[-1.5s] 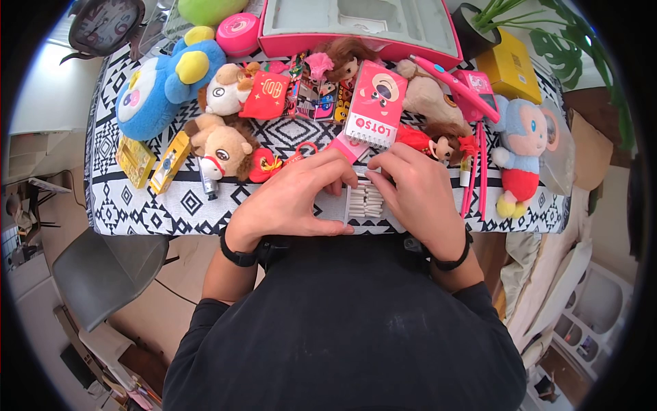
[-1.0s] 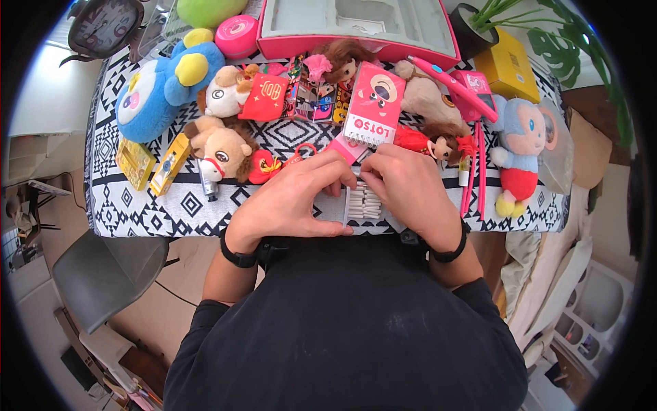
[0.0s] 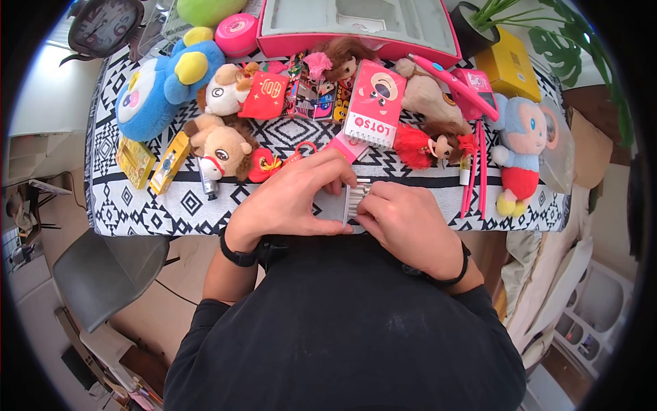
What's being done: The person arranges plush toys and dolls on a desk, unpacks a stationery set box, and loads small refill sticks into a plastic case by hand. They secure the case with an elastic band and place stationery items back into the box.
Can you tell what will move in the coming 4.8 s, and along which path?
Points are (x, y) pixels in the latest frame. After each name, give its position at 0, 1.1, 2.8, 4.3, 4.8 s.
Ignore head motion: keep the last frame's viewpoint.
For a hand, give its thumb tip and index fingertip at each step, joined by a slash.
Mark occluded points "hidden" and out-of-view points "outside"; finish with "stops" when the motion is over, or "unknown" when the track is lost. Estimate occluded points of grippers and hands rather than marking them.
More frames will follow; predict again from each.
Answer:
right hand: (365, 219)/(368, 213) (374, 177)/(378, 173) (372, 177)/(378, 171) (387, 151)/(395, 138) (383, 164)/(389, 162)

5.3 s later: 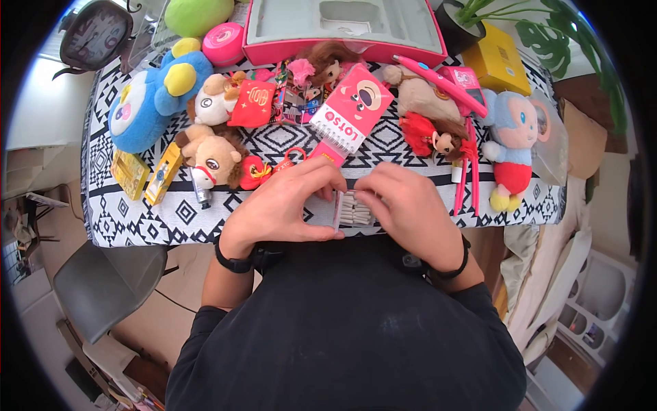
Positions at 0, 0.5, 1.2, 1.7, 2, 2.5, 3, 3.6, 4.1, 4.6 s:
small clear plastic refill case with pink label: (352, 208) (357, 208) (367, 213) (368, 208) (359, 192) (368, 226) (369, 277) (327, 37) outside outside
black elastic band: hidden hidden (399, 218) (388, 214) (379, 211) (377, 242) (376, 314) (329, 40) outside hidden
left hand: (335, 236)/(340, 192) (340, 235)/(341, 192) (362, 224)/(364, 184) (361, 201)/(348, 191) (347, 184)/(345, 178) (353, 194)/(357, 200) (357, 243)/(366, 236) (314, 11)/(312, 20) outside outside
right hand: (361, 203)/(363, 194) (374, 174)/(365, 138) (383, 222)/(388, 202) (386, 225)/(396, 216) (382, 224)/(378, 223) (360, 242)/(382, 163) (365, 273)/(381, 223) (349, 89)/outside outside outside

